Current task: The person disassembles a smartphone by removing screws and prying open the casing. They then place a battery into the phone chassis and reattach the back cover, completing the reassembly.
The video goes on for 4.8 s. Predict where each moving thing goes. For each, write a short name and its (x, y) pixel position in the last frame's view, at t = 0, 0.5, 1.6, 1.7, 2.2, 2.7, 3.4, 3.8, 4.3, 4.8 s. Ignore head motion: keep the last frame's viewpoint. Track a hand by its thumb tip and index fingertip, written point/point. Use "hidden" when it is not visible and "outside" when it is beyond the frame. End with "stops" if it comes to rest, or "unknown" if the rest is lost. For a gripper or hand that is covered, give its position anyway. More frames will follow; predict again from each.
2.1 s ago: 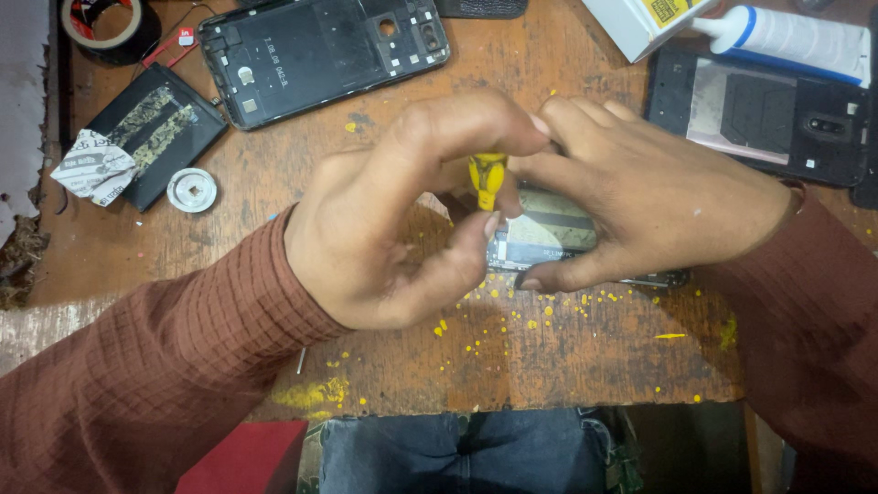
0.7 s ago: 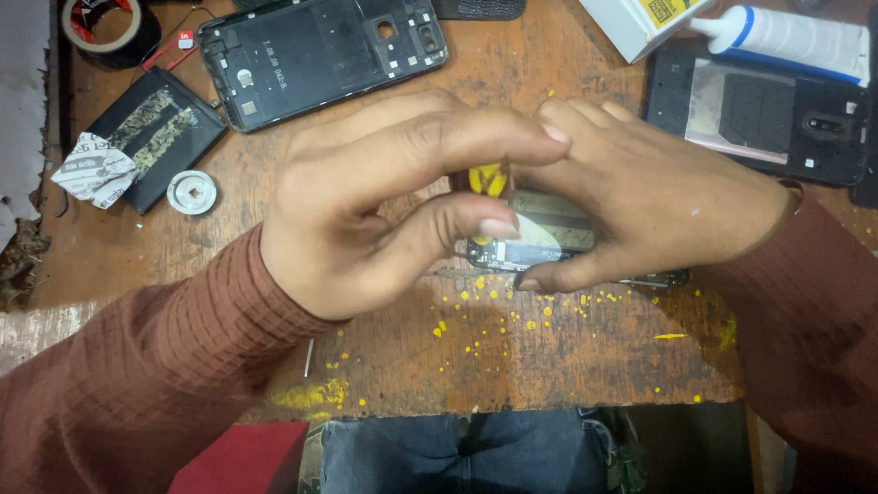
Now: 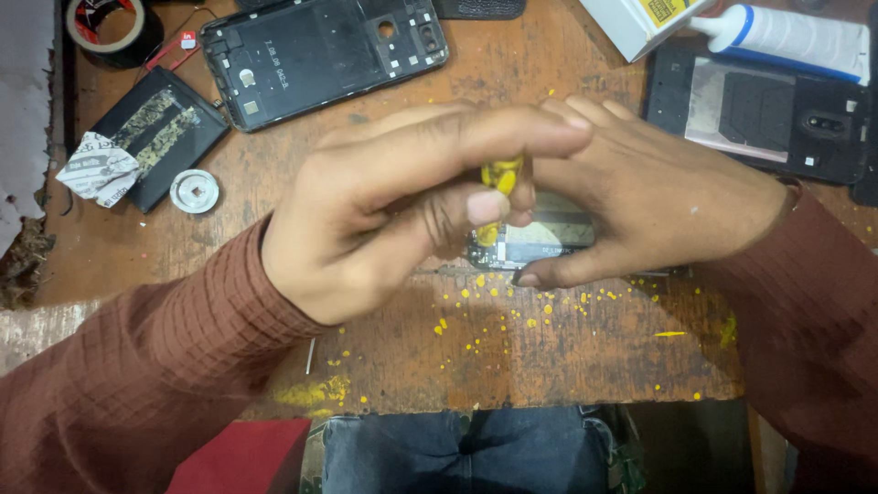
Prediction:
yellow screwdriver: (497, 189) (499, 203) (442, 233) (450, 215) (487, 173) (479, 158) (484, 171) (471, 160) (472, 170) (467, 160)
open smartphone chassis: (569, 229) (569, 229) (569, 229) (569, 229) (569, 218) (564, 206) stops
left hand: (491, 203)/(549, 136) (492, 230)/(546, 182) (539, 277)/(499, 182) (538, 255)/(506, 169) (515, 221)/(515, 90) (503, 196)/(498, 74) (497, 200)/(517, 117) (475, 175)/(508, 99) (468, 165)/(499, 107) (486, 192)/(511, 126)
right hand: (535, 294)/(496, 186) (536, 289)/(529, 191) (539, 295)/(498, 181) (536, 297)/(492, 182) (527, 279)/(514, 185) (523, 264)/(502, 198) (527, 269)/(509, 210) (521, 268)/(498, 217) (524, 270)/(500, 218) (522, 267)/(492, 214)

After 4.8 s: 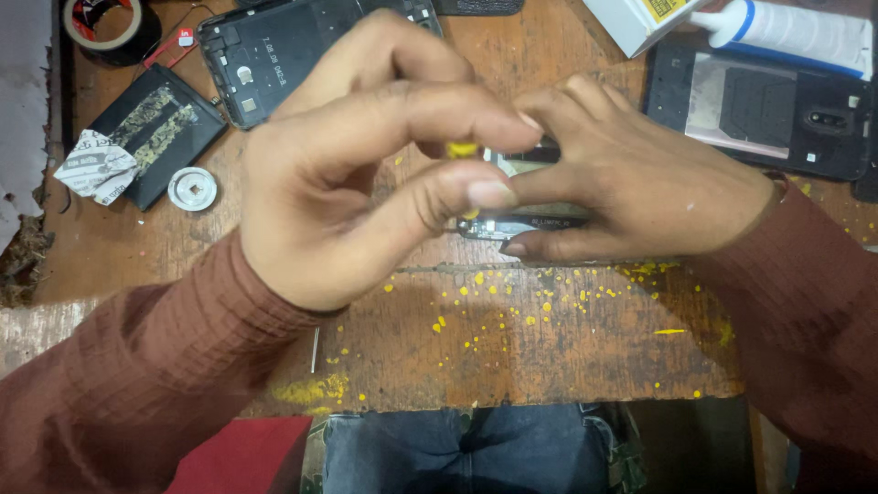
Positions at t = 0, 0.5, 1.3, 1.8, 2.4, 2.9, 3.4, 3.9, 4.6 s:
yellow screwdriver: (465, 156) (478, 177) (510, 214) (504, 222) (496, 232) (491, 235) (494, 235) (498, 235) (499, 217)
open smartphone chassis: (565, 204) (565, 204) (563, 234) (569, 228) stops
left hand: (484, 189)/(508, 122) (470, 167)/(507, 122) (494, 257)/(552, 213) (501, 268)/(539, 237) (498, 271)/(541, 242) (495, 291)/(534, 249) (503, 257)/(542, 228) (522, 289)/(548, 242) (519, 280)/(551, 212)
right hand: (521, 265)/(491, 211) (525, 265)/(508, 213) (533, 308)/(475, 196) (543, 302)/(494, 221) (533, 310)/(488, 232) (539, 313)/(501, 250) (533, 303)/(477, 199) (537, 310)/(503, 248) (534, 295)/(495, 198)

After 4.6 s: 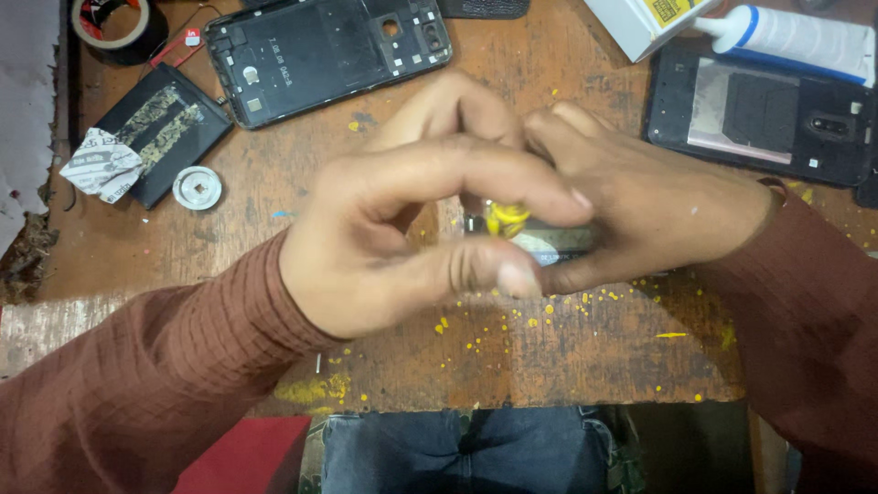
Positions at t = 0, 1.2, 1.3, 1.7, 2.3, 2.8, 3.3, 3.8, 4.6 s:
yellow screwdriver: (503, 220) (461, 124) (461, 121) (418, 113) (413, 131) stops
black phone battery: (158, 132) (158, 132) (158, 132) (158, 132) (158, 132) (174, 115) (173, 112) (142, 92) (565, 87)
crumpled printed paper packet: (101, 166) (101, 166) (101, 166) (101, 166) (101, 166) (117, 178) (129, 188) (139, 195) (187, 191)
left hand: (523, 282)/(556, 215) (453, 114)/(441, 41) (449, 113)/(423, 53) (430, 135)/(381, 103) (150, 31)/(119, 37) (212, 158)/(125, 82) (209, 155)/(116, 82) (181, 111)/(93, 67) (530, 102)/(560, 24)
right hand: (536, 298)/(498, 200) (549, 303)/(499, 237) (561, 296)/(504, 226) (606, 227)/(582, 165) (610, 218)/(568, 160) (607, 226)/(554, 163) (613, 205)/(577, 164) (617, 201)/(596, 162) (616, 206)/(596, 179)

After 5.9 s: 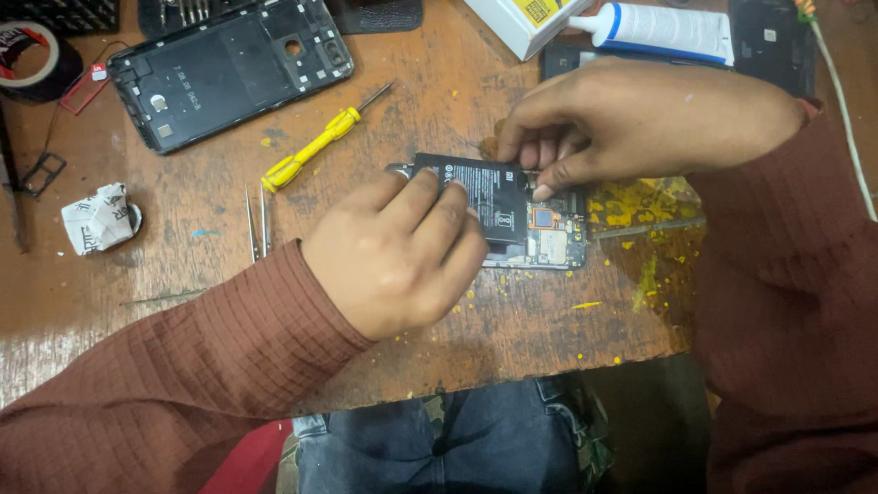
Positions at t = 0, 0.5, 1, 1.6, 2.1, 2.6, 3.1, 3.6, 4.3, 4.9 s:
open smartphone chassis: (487, 222) (487, 222) (487, 222) (487, 222) (487, 222) (487, 222) (487, 257) (490, 263) stops
black phone battery: (469, 200) (471, 206) (474, 215) (475, 221) (471, 224) (472, 224) (477, 257) (481, 266) (489, 265) (488, 268)
left hand: (452, 245)/(453, 217) (476, 261)/(451, 235) (492, 286)/(475, 237) (449, 279)/(466, 210) (438, 259)/(452, 207) (441, 263)/(452, 211) (488, 290)/(492, 203) (486, 296)/(505, 211) (491, 301)/(508, 213) (486, 333)/(509, 223)
right hand: (533, 199)/(496, 156) (537, 175)/(501, 153) (531, 193)/(497, 162) (527, 203)/(492, 172) (519, 199)/(497, 173) (523, 198)/(508, 179) (513, 209)/(496, 190) (519, 205)/(506, 202) (541, 194)/(535, 195) (539, 190)/(525, 197)

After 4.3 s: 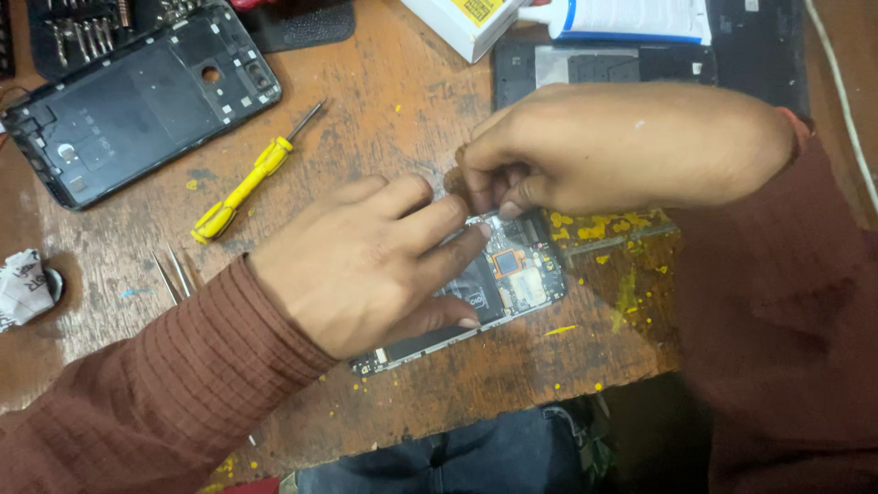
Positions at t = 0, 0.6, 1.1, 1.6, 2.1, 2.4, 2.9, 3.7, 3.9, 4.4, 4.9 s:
black phone battery: (458, 288) (457, 292) (438, 291) stops
left hand: (463, 326)/(474, 230) (461, 361)/(476, 242) (465, 371)/(472, 240) (487, 376)/(475, 251) (488, 367)/(479, 225) (474, 382)/(474, 249) (456, 354)/(454, 213) (465, 311)/(436, 194) (369, 191)/(313, 194) (373, 201)/(296, 212) (372, 209)/(300, 216)
right hand: (512, 202)/(506, 203) (509, 198)/(495, 206) (509, 198)/(499, 208) (505, 202)/(480, 205) (522, 200)/(496, 206) (510, 214)/(502, 202) (518, 216)/(512, 204) (510, 211)/(480, 200) (500, 188)/(483, 179) (496, 210)/(475, 197) (502, 207)/(481, 201)

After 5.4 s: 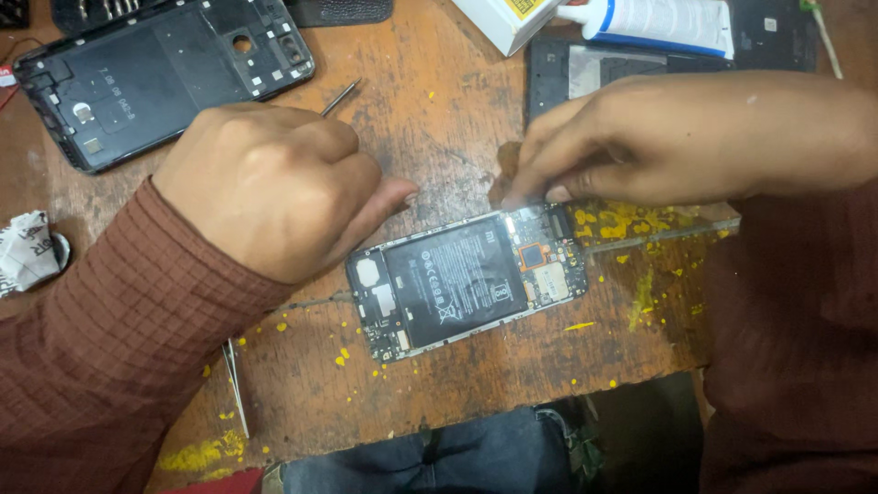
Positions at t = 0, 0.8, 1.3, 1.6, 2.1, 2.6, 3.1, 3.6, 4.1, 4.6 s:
open smartphone chassis: (466, 281) (480, 272) (464, 280) (455, 284) (441, 290) stops
black phone back cover: (165, 75) (165, 75) (165, 75) (165, 75) (165, 75) (225, 71) (242, 89) (279, 60) (419, 306) (434, 292)
left hand: (400, 198)/(329, 198) (446, 320)/(423, 213) (427, 293)/(423, 222) (424, 290)/(425, 224) (431, 295)/(434, 211) (218, 159)/(160, 113) (214, 163)/(198, 150) (189, 133)/(169, 123) (378, 276)/(373, 262) (392, 302)/(385, 251)
right hand: (559, 202)/(510, 213) (560, 263)/(551, 201) (524, 308)/(485, 201) (504, 306)/(489, 208) (508, 305)/(492, 196) (505, 302)/(465, 224) (510, 308)/(451, 225) (484, 308)/(426, 223) (564, 269)/(474, 207) (536, 236)/(521, 220)

